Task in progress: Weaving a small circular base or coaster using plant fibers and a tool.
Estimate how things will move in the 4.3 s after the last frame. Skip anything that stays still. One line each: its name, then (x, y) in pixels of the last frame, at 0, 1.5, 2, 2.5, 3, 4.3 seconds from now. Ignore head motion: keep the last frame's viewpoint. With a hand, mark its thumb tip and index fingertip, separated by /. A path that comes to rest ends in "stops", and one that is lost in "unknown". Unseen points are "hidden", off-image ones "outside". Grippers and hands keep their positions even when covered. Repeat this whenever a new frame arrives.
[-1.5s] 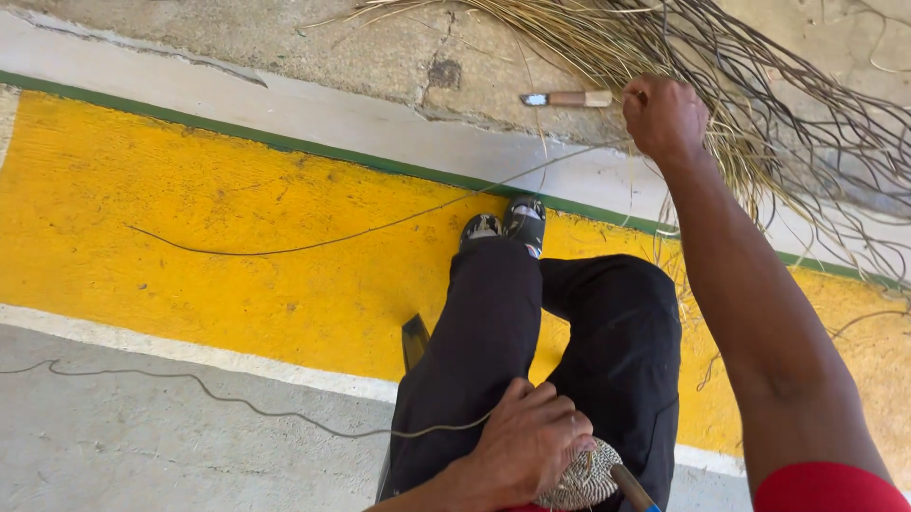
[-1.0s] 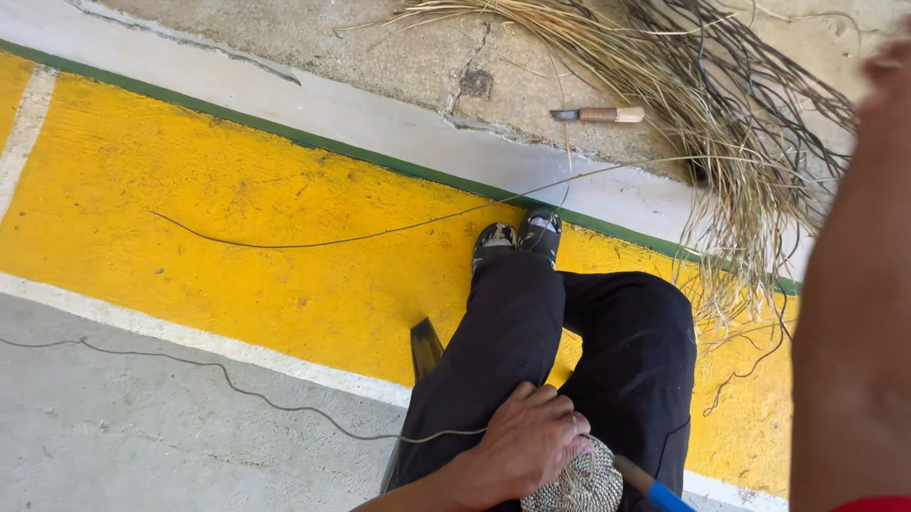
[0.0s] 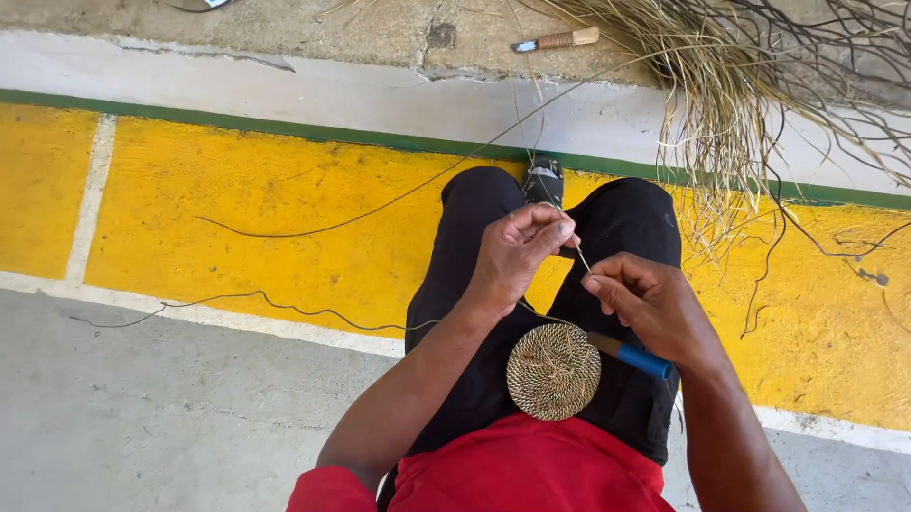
small wooden-handled knife: (557, 40) (616, 96) (627, 315) (629, 334) (618, 347) (660, 340)
long pale fiber strand: (581, 255) (525, 210) (615, 317) (611, 337) (623, 330) (624, 345)
left hand: (566, 228)/(573, 225) (518, 229)/(523, 228) (608, 327)/(608, 323) (604, 354)/(606, 356) (600, 354)/(603, 359) (605, 363)/(606, 373)
right hand: (593, 282)/(591, 284) (626, 105)/(624, 115) (633, 319)/(620, 301) (641, 340)/(629, 317) (627, 353)/(614, 324) (661, 347)/(649, 294)

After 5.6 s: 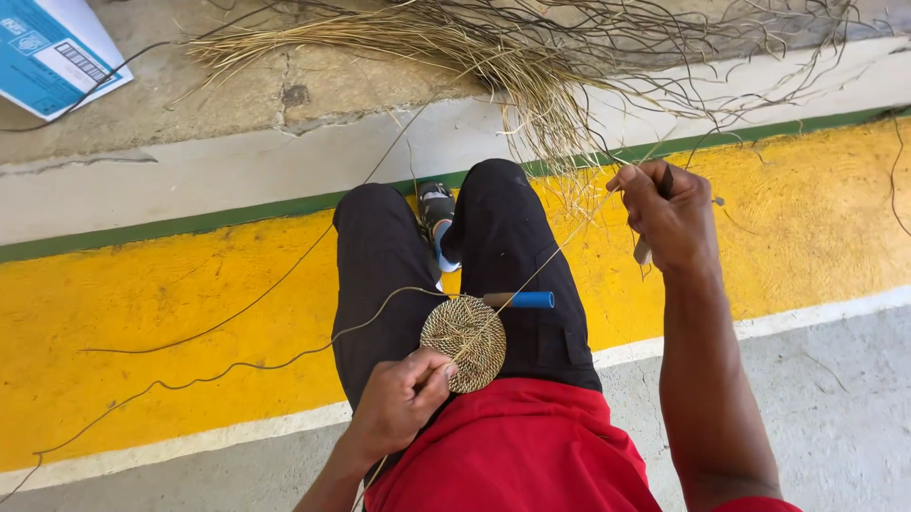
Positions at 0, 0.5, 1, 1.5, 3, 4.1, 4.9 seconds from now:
small wooden-handled knife: (651, 228) (608, 255) (553, 277) (521, 294) (525, 298) (542, 291) (544, 277)
long pale fiber strand: (524, 286) (529, 287) (481, 270) (498, 295) (503, 306) (513, 304) (481, 291)
left hand: (451, 367)/(451, 371) (471, 321)/(475, 297) (467, 279)/(479, 294) (478, 293)/(487, 319) (483, 297)/(491, 327) (490, 304)/(500, 331) (464, 299)/(477, 327)
right hand: (628, 168)/(620, 189) (583, 217)/(574, 235) (552, 236)/(530, 236) (515, 305)/(502, 282) (524, 315)/(510, 292) (532, 300)/(522, 272) (555, 255)/(550, 235)

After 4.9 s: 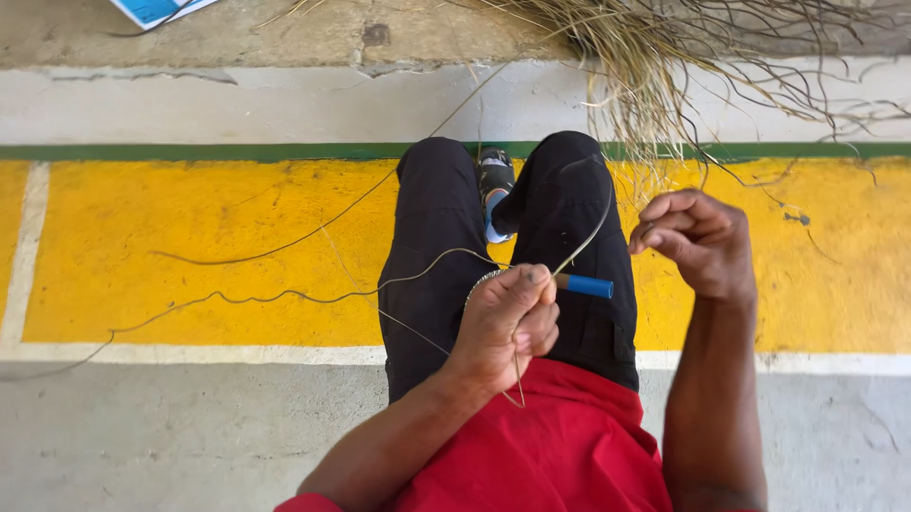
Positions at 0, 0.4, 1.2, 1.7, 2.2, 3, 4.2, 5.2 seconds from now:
small wooden-handled knife: (623, 268) (627, 260) (806, 221) (802, 216) (739, 236) (608, 319) (603, 246) (622, 207)
long pale fiber strand: (558, 269) (566, 264) (591, 262) (601, 252) (409, 191) (568, 257) (544, 261) (525, 264)
left hand: (539, 273)/(546, 304) (551, 265)/(563, 286) (490, 303)/(483, 317) (467, 306)/(463, 318) (408, 247)/(417, 243) (540, 260)/(533, 231) (529, 274)/(530, 286) (514, 277)/(517, 289)
right hand: (638, 248)/(636, 226) (585, 258)/(585, 252) (845, 146)/(815, 175) (856, 149)/(823, 176) (746, 157)/(728, 163) (602, 271)/(592, 303) (612, 226)/(606, 216) (636, 216)/(629, 197)

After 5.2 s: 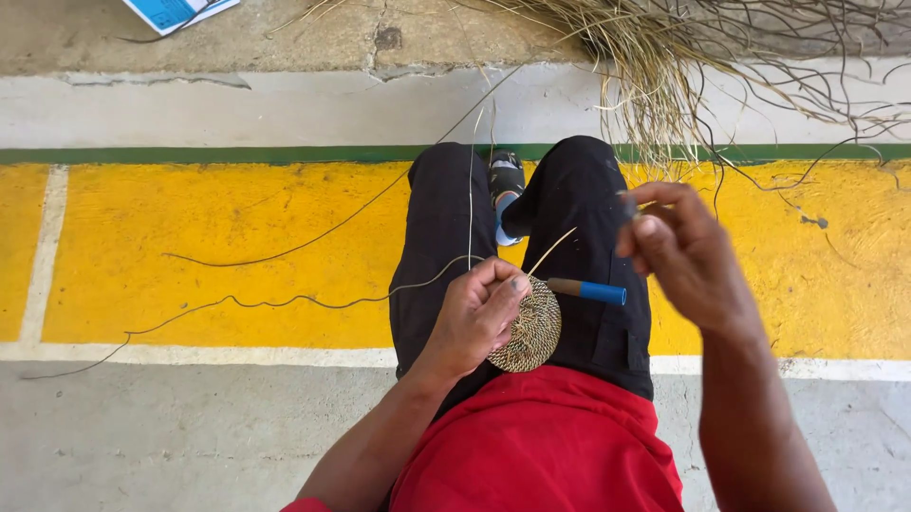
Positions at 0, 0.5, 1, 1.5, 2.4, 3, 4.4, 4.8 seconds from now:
round woven fiber coaster: (527, 329) (527, 329) (527, 329) (527, 329) (527, 329) (520, 361) (540, 340) (543, 349)
blue-handled awl: (587, 290) (587, 290) (587, 290) (587, 290) (587, 290) (564, 338) (565, 389) (565, 389)
small wooden-handled knife: (632, 212) (592, 220) (565, 215) (553, 114) hidden hidden hidden hidden
long pale fiber strand: (534, 269) (532, 248) (525, 242) (456, 199) (448, 201) (540, 298) (667, 411) (646, 477)
left hand: (522, 282)/(525, 293) (524, 261)/(524, 269) (515, 257)/(515, 264) (485, 247)/(490, 246) (521, 248)/(529, 223) (523, 325)/(517, 318) (539, 315)/(535, 314) (545, 344)/(545, 331)
right hand: (647, 221)/(639, 201) (592, 226)/(589, 205) (568, 220)/(564, 210) (554, 110)/(555, 116) (562, 238)/(551, 246) (572, 328)/(579, 317) (574, 353)/(585, 357) (568, 344)/(565, 333)

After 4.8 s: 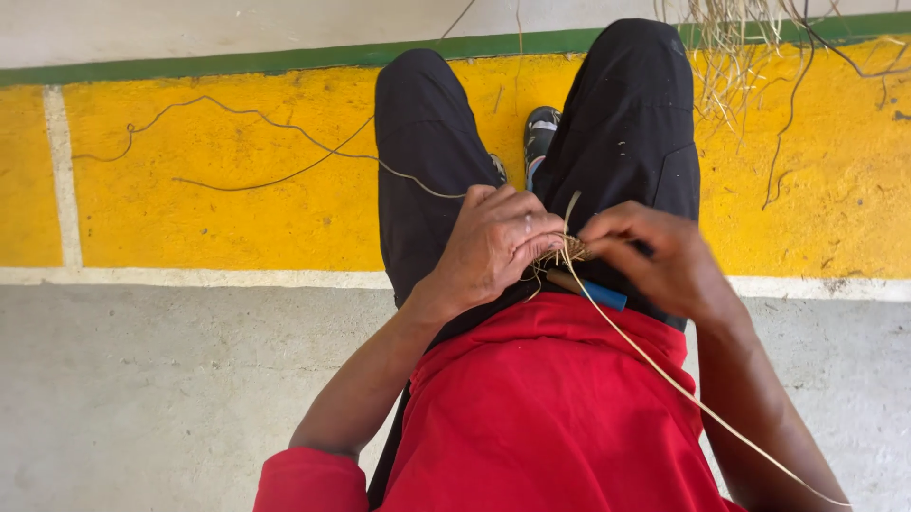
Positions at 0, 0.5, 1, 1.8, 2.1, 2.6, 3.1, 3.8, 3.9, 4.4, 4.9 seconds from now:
long pale fiber strand: (669, 378) (607, 332) (614, 337) (619, 132) (645, 161) (743, 114) (678, 128) (566, 150) (554, 154) (722, 176) (728, 224)
left hand: (563, 245)/(563, 231) (562, 244)/(565, 237) (559, 231)/(564, 227) (567, 239)/(567, 237) (565, 243)/(565, 241) (558, 237)/(565, 235) (564, 225)/(564, 219) (571, 243)/(563, 218) stops
right hand: (589, 245)/(587, 232) outside (633, 181)/(641, 138) (649, 23)/(633, 34) outside (764, 14)/(763, 9) unknown

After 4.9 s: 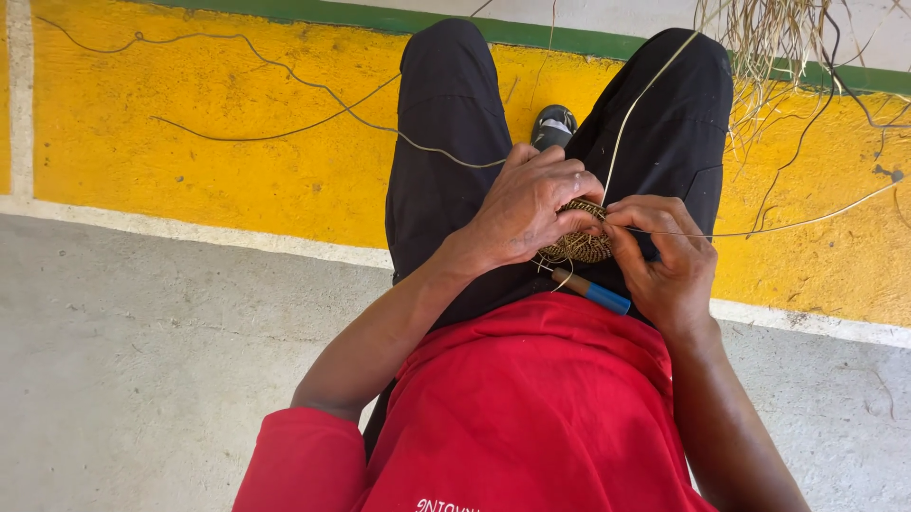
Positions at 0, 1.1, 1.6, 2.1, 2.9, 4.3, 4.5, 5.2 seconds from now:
blue-handled awl: (592, 290) (592, 290) (624, 291) (621, 274) (612, 272) (608, 278) (606, 282) (596, 265)
long pale fiber strand: (762, 230) (626, 117) (596, 132) (782, 285) (795, 252) (781, 247) (805, 229) (709, 135)
left hand: (600, 235)/(596, 205) (578, 205)/(589, 199) (591, 222)/(573, 199) (595, 230)/(571, 213) (589, 232)/(570, 214) (584, 236)/(568, 213) (587, 244)/(577, 218) (578, 241)/(574, 213)
right hand: (606, 225)/(615, 217) (604, 228)/(614, 224) (618, 305)/(625, 296) (616, 278)/(630, 269) (608, 277)/(620, 267) (602, 283)/(613, 272) (597, 283)/(610, 272) (612, 274)/(610, 267)

